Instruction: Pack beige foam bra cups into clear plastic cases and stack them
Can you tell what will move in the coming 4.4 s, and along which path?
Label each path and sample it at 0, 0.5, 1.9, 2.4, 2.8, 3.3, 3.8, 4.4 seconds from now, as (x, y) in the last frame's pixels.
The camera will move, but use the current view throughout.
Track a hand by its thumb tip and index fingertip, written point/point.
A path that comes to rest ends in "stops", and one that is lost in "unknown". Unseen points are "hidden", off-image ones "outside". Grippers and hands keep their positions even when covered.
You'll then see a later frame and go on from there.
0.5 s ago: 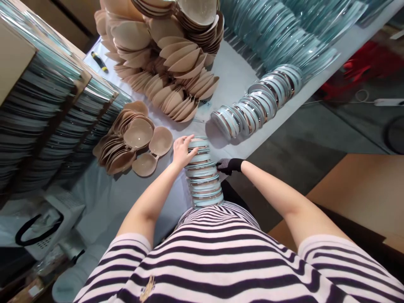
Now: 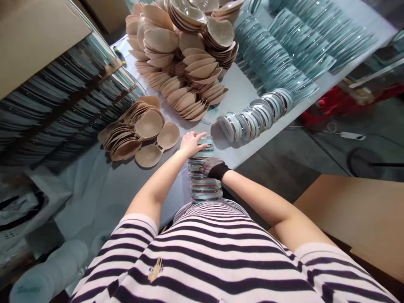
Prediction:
stack of bra cups in clear cases: (205, 169) (203, 169) hidden hidden (203, 165) (198, 157) stops
right hand: (196, 168)/(199, 169) (218, 167)/(214, 167) unknown

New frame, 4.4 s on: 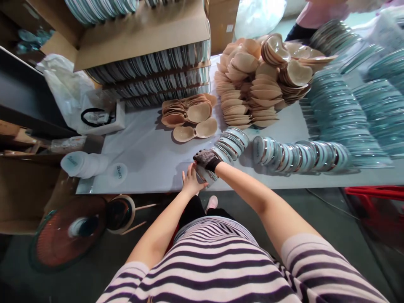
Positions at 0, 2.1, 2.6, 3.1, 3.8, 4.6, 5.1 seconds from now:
stack of bra cups in clear cases: (222, 153) outside outside outside outside hidden hidden
stack of bra cups in clear cases: (300, 156) (300, 156) (300, 156) (300, 156) (300, 156) (300, 156) (314, 158)
left hand: (206, 184)/(195, 163) outside outside unknown

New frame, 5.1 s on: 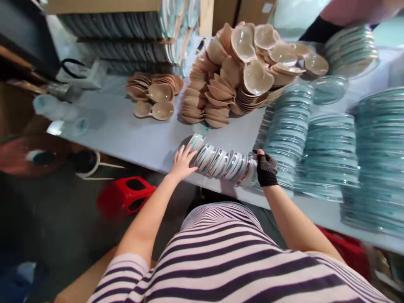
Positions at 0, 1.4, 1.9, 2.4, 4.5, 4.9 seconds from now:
stack of bra cups in clear cases: (223, 163) (206, 174) (202, 173) (201, 174) (206, 179) (198, 175)
left hand: (195, 168)/(197, 152) (192, 153)/(195, 144) (212, 139)/(212, 138) (212, 141)/(211, 137) (236, 142)/(240, 139) (233, 143)/(236, 140)
right hand: (255, 152)/(253, 157) (242, 150)/(247, 152) (225, 161)/(228, 166) (242, 151)/(249, 153) (234, 159)/(232, 160) (225, 169)/(227, 169)

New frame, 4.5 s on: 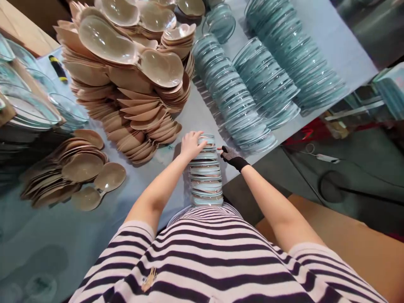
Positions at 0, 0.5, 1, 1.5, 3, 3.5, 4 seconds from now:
left hand: (204, 140)/(202, 132) (203, 141)/(201, 135) (206, 143)/(202, 136) (209, 147)/(204, 134) (206, 154)/(202, 135) (207, 154)/(203, 136) (209, 192)/(211, 172)
right hand: (215, 151)/(213, 152) (216, 163)/(217, 162) unknown

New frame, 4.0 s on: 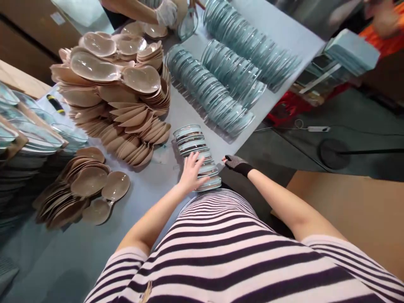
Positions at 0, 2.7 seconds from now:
left hand: (208, 176)/(206, 157) (208, 182)/(182, 181)

